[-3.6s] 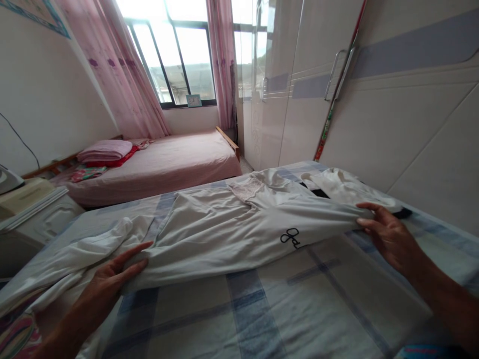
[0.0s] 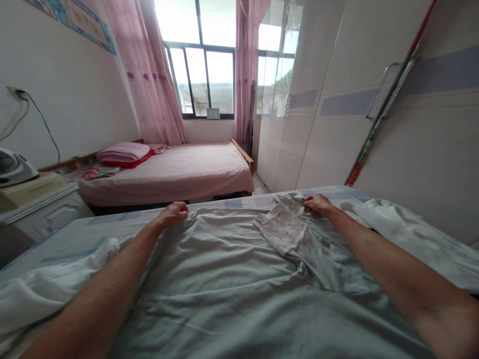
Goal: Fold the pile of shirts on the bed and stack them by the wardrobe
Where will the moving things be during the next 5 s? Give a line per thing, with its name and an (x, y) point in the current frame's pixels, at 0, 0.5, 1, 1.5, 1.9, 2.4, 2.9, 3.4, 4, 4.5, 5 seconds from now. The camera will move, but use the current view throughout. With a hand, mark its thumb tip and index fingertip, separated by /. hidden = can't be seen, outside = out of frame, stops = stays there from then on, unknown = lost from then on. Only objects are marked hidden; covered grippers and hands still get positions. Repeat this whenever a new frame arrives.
pale grey T-shirt with black script lettering: (254, 284) (252, 280) (254, 280) (253, 292) (251, 296) (243, 275) (250, 287) (257, 303) (272, 283) (275, 295) (264, 284)
left hand: (189, 215)/(190, 215) (177, 196)/(177, 193) (202, 262)/(212, 244) (165, 322)/(184, 289) (144, 357)/(167, 311) outside/(290, 344) outside (297, 253)/(296, 243) (275, 216)/(269, 210) (289, 200)/(289, 199) (248, 323)/(273, 313)
right hand: (302, 204)/(302, 204) (312, 184)/(309, 181) (318, 246)/(310, 224) (398, 327)/(375, 285) (470, 341)/(460, 333) (381, 268)/(380, 270) (370, 259)/(365, 251) (356, 281)/(346, 257) (359, 288)/(346, 276) (365, 284)/(355, 282) (392, 293)/(369, 279)

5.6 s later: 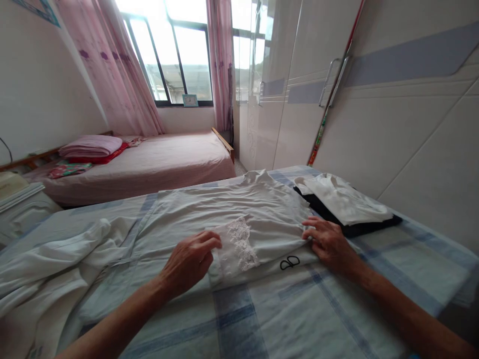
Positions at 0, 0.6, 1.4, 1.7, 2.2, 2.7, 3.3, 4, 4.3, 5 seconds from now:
pale grey T-shirt with black script lettering: (228, 234) (233, 237) (229, 226) (233, 224) (226, 237) (227, 234) (228, 237) (229, 239) (226, 236) (220, 248)
left hand: (206, 250)/(221, 250) (248, 208)/(249, 213) (248, 247)/(250, 231) (255, 262)/(255, 235) (233, 223)/(234, 215) (210, 213)/(212, 207) (198, 198)/(199, 194) (175, 193)/(177, 192) (152, 194)/(154, 192) (147, 247)/(151, 244)
right hand: (317, 240)/(304, 239) (306, 225)/(304, 226) (311, 222)/(310, 223) (311, 222)/(312, 227) (291, 210)/(286, 205) (251, 194)/(249, 192) (233, 189)/(231, 185) (262, 177)/(261, 174) (283, 174)/(283, 171) (306, 218)/(294, 214)

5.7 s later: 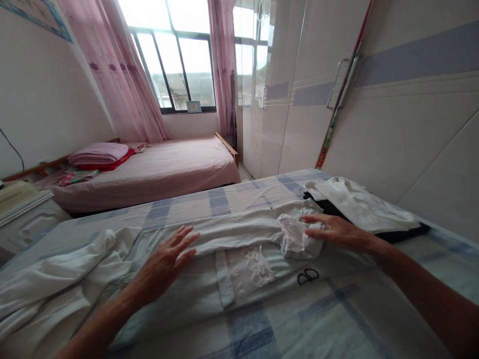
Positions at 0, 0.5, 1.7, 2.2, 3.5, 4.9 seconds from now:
pale grey T-shirt with black script lettering: (231, 256) (237, 255) (237, 252) (248, 250) (232, 252) (230, 256)
left hand: (194, 250)/(200, 235) (244, 253)/(247, 249) (267, 227)/(267, 225) (257, 242)/(263, 229) (144, 224)/(144, 223) (163, 272)/(165, 250)
right hand: (309, 226)/(302, 221) (338, 230)/(332, 231) (316, 231)/(311, 227) (305, 220)/(297, 212) (308, 188)/(307, 188) (312, 224)/(308, 216)

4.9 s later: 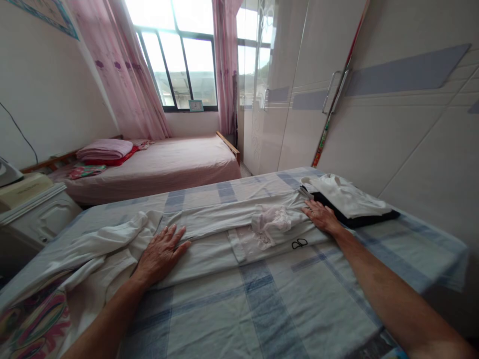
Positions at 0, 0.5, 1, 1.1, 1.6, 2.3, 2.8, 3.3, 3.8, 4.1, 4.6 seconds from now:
pale grey T-shirt with black script lettering: (238, 234) (238, 234) (239, 232) (239, 231) (240, 230) (237, 232) (235, 231) (209, 238) (194, 241) (204, 237) (198, 241)
left hand: (187, 243)/(185, 229) (189, 243)/(190, 227) (191, 249)/(192, 236) (191, 250)/(192, 236) (176, 271)/(177, 252) (177, 266)/(180, 254) (176, 263)/(182, 253) (162, 253)/(169, 242) (127, 253)/(122, 234) (183, 270)/(197, 261) (203, 258)/(221, 259)
right hand: (305, 210)/(302, 205) (305, 211)/(301, 208) (321, 203)/(320, 200) (313, 201)/(312, 196) (259, 221)/(256, 212) (308, 207)/(315, 215) (307, 204)/(308, 207) (215, 175)/(220, 177) (226, 196)/(231, 192) (230, 204)/(236, 209) (226, 195)/(224, 195)

